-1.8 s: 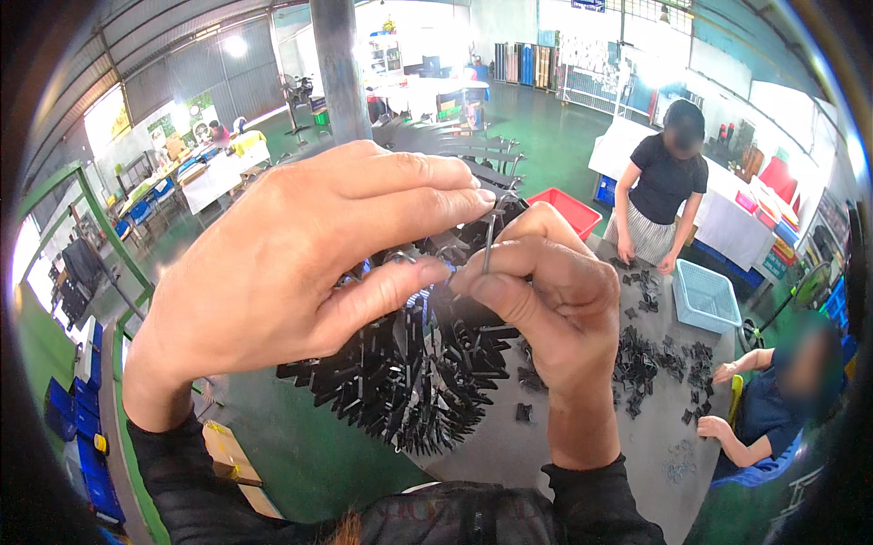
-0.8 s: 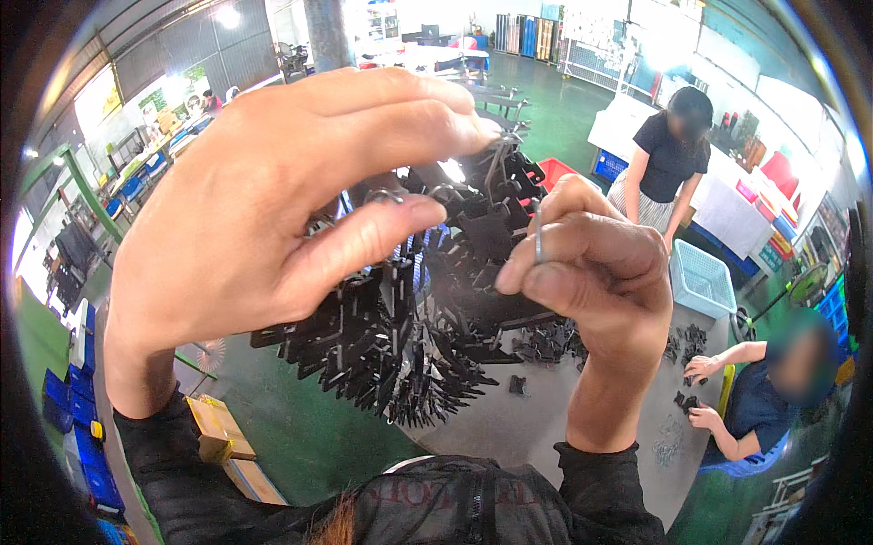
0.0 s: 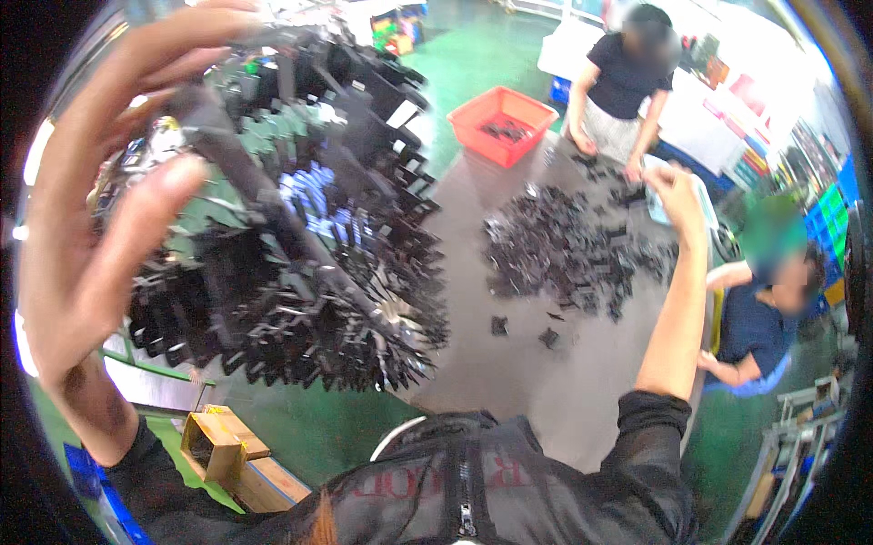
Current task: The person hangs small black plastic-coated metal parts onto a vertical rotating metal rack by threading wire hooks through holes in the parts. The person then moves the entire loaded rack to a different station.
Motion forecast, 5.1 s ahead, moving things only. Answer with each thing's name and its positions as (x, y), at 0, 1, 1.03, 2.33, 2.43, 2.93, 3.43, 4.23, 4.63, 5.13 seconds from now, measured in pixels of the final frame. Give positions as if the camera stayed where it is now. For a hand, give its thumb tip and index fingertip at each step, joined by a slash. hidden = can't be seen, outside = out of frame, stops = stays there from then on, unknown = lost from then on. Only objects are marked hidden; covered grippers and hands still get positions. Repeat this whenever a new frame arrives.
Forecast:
round metal hanging rack: (280, 218) (230, 280) (227, 282) (265, 294) (262, 293) (279, 299) (259, 312) (243, 288) (300, 246) (287, 250)
hooked chain of black parts: hidden (336, 203) (337, 203) (370, 263) (369, 267) (392, 266) (396, 246) (497, 277) (610, 185) (612, 181)
left hand: (194, 150)/(248, 7) (224, 215)/(264, 64) (224, 212)/(267, 61) (230, 199)/(294, 58) (233, 198)/(303, 59) (258, 204)/(332, 64) (250, 225)/(321, 63) (219, 196)/(285, 45) (203, 150)/(278, 19) (199, 158)/(284, 25)
right hand: (652, 178)/(652, 174) (313, 122)/(310, 132) (316, 121)/(312, 134) (350, 164)/(352, 180) (357, 169)/(355, 179) (388, 182)/(386, 189) (365, 155)/(380, 178) (586, 142)/(536, 167) (653, 119)/(640, 131) (619, 158)/(625, 156)

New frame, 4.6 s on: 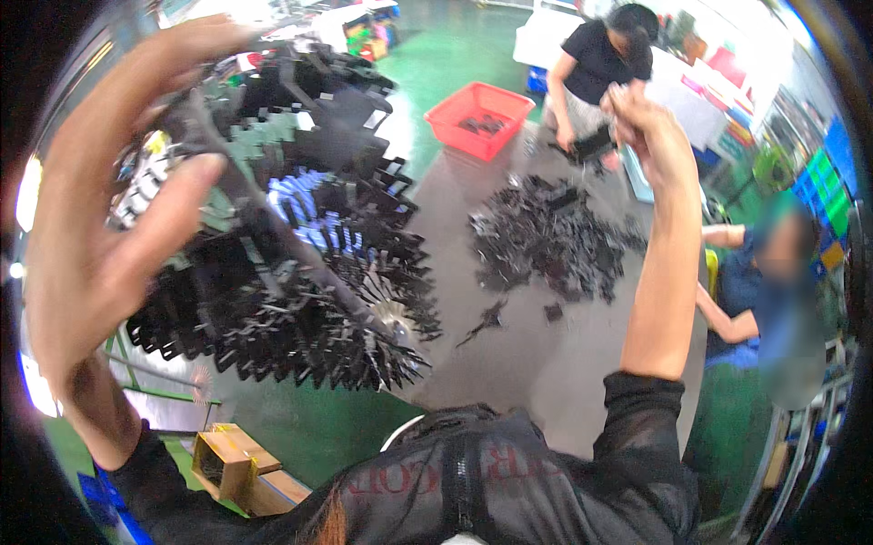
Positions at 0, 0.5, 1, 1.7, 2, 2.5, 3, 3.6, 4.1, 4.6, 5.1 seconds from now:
round metal hanging rack: (273, 232) (260, 235) (237, 239) (254, 251) (255, 258) (239, 245) (246, 226) (231, 314) (266, 319) (245, 337) (268, 206)
hooked chain of black parts: hidden hidden (287, 140) (368, 165) (378, 168) (472, 216) (471, 173) (430, 224) (432, 235) (474, 229) (511, 140)
left hand: (185, 153)/(241, 35) (182, 162)/(247, 40) (212, 160)/(253, 53) (206, 160)/(292, 46) (205, 168)/(297, 46) (190, 151)/(277, 31) (216, 169)/(274, 31) (276, 108)/(256, 76) (305, 132)/(280, 131) (220, 125)/(199, 120) (148, 101)/(169, 46)
right hand: (619, 91)/(608, 104) (593, 135)/(599, 133) (269, 110)/(286, 106) (349, 100)/(355, 110) (349, 100)/(357, 116) (509, 125)/(504, 154) (426, 50)/(430, 51) (383, 58)/(387, 58) (397, 73)/(406, 82) (482, 65)/(487, 81) (520, 37)/(512, 47)

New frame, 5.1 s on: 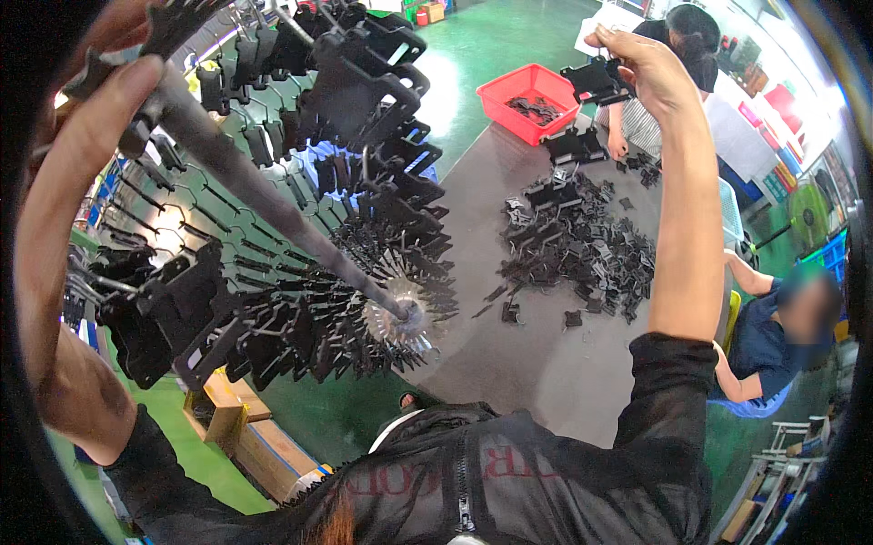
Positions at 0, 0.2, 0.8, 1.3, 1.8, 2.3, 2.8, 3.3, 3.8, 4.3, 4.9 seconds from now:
round metal hanging rack: (273, 204) (259, 214) (210, 286) (220, 304) (221, 344) (224, 285) (206, 309) (254, 325) (226, 290) (218, 291) (291, 257)
hooked chain of black parts: hidden hidden hidden (356, 140) (430, 221) (624, 219) hidden hidden hidden hidden hidden
hooked chain of black parts: hidden hidden hidden hidden hidden hidden hidden (390, 195) (589, 235) hidden hidden
left hand: (116, 79)/(156, 1) (107, 145)/(156, 33) (159, 182)/outside (189, 110)/outside (148, 139)/outside (143, 108)/outside (147, 156)/outside (181, 105)/outside (146, 85)/outside (152, 116)/outside (167, 56)/outside
right hand: (603, 32)/(591, 40) (609, 61)/(604, 70) (566, 76)/(568, 49) (341, 66)/(358, 43) (408, 110)/(400, 121) (704, 122)/(679, 131) (624, 118)/(623, 95) (360, 88)/(381, 81) (670, 115)/(646, 134) (643, 120)/(647, 98) (399, 86)/(394, 72)

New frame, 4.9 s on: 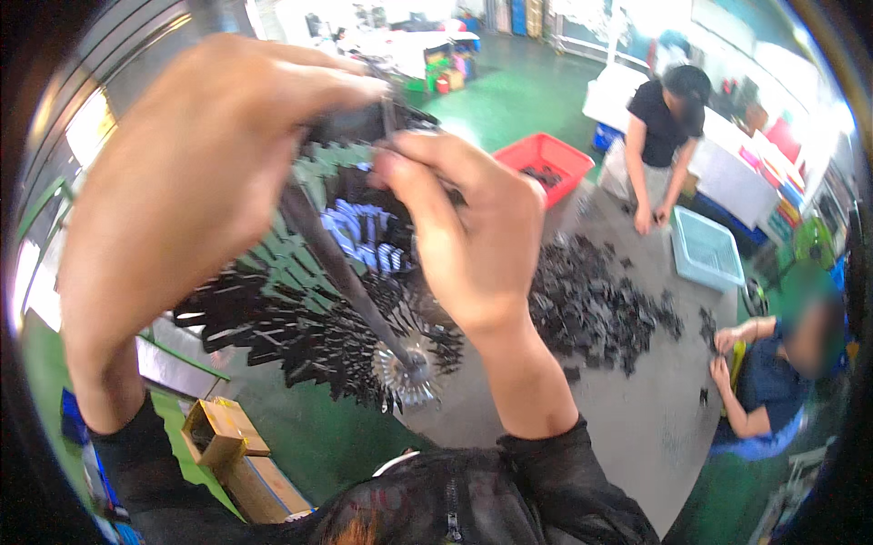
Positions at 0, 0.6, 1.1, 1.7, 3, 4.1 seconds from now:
round metal hanging rack: (327, 252) (321, 263) (288, 285) (274, 298) (273, 267) (290, 285)
hooked chain of black parts: (406, 238) (612, 266) hidden hidden hidden hidden
hooked chain of black parts: hidden hidden hidden (385, 233) (636, 264) hidden
left hand: (265, 122)/(347, 79) (222, 129)/(293, 61) (250, 160)/(319, 80) (238, 161)/(308, 106) (239, 162)/(312, 92) (260, 147)/(328, 99)
right hand: (395, 159)/(393, 149) (656, 193)/(650, 183) (538, 212)/(546, 180) (381, 166)/(383, 157) (661, 211)/(669, 213) (515, 173)/(507, 181)

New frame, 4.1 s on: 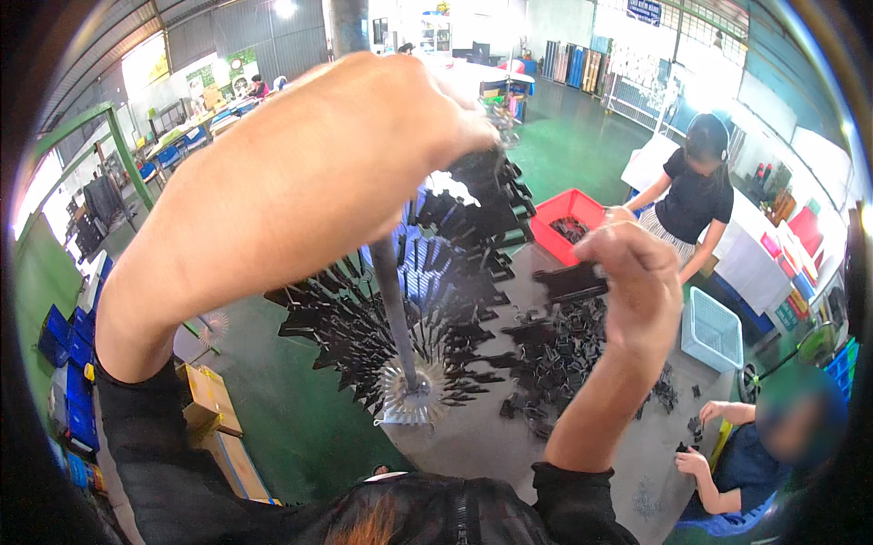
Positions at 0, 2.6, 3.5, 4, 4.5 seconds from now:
round metal hanging rack: (389, 286) (396, 267) (389, 273) (391, 302) (389, 277)
hooked chain of black parts: (557, 300) (683, 308) hidden hidden hidden
hooked chain of black parts: hidden hidden (461, 226) (510, 262) (567, 305)
left hand: (396, 153)/(467, 133) (325, 130)/(383, 98) (384, 153)/(454, 128) (382, 172)/(474, 146) (376, 175)/(481, 129)
right hand: (592, 240)/(581, 244) (717, 262)/(718, 259) (459, 169)/(470, 175) (520, 202)/(510, 217) (571, 220)/(572, 217)

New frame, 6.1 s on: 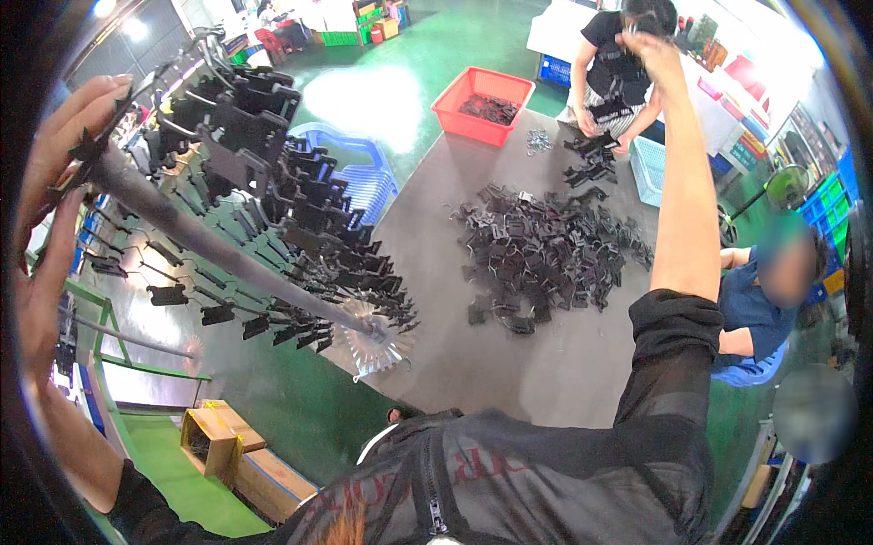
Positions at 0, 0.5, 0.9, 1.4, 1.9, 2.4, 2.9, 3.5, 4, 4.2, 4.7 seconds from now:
round metal hanging rack: (225, 252) (150, 289) (151, 307) (139, 299) (167, 306) (149, 279) (193, 253) (139, 300) (140, 314) (126, 326) (123, 334)
hooked chain of black parts: hidden hidden (208, 206) (407, 224) (335, 229) (327, 201) (540, 113) (540, 206) hidden hidden hidden
hooked chain of black parts: hidden hidden hidden hidden hidden hidden hidden hidden (211, 215) (211, 223) (351, 275)
left hand: (65, 189)/(111, 88) (102, 198)/(146, 68) (93, 193)/(148, 102) (83, 183)/(137, 88) (108, 194)/(155, 86) (89, 163)/(153, 67) (60, 188)/(101, 97) (85, 205)/(117, 84) (90, 216)/(131, 121) (84, 233)/(119, 131) (92, 225)/(129, 96)
right hand: (614, 39)/(610, 38) (528, 90)/(525, 82) (177, 154)/(197, 144) (418, 79)/(415, 115) (228, 103)/(232, 92) (316, 66)/(321, 94) (572, 3)/(563, 10) (534, 175)/(545, 163) (184, 168)/(203, 142) (173, 173)/(188, 177) (364, 177)/(370, 182)

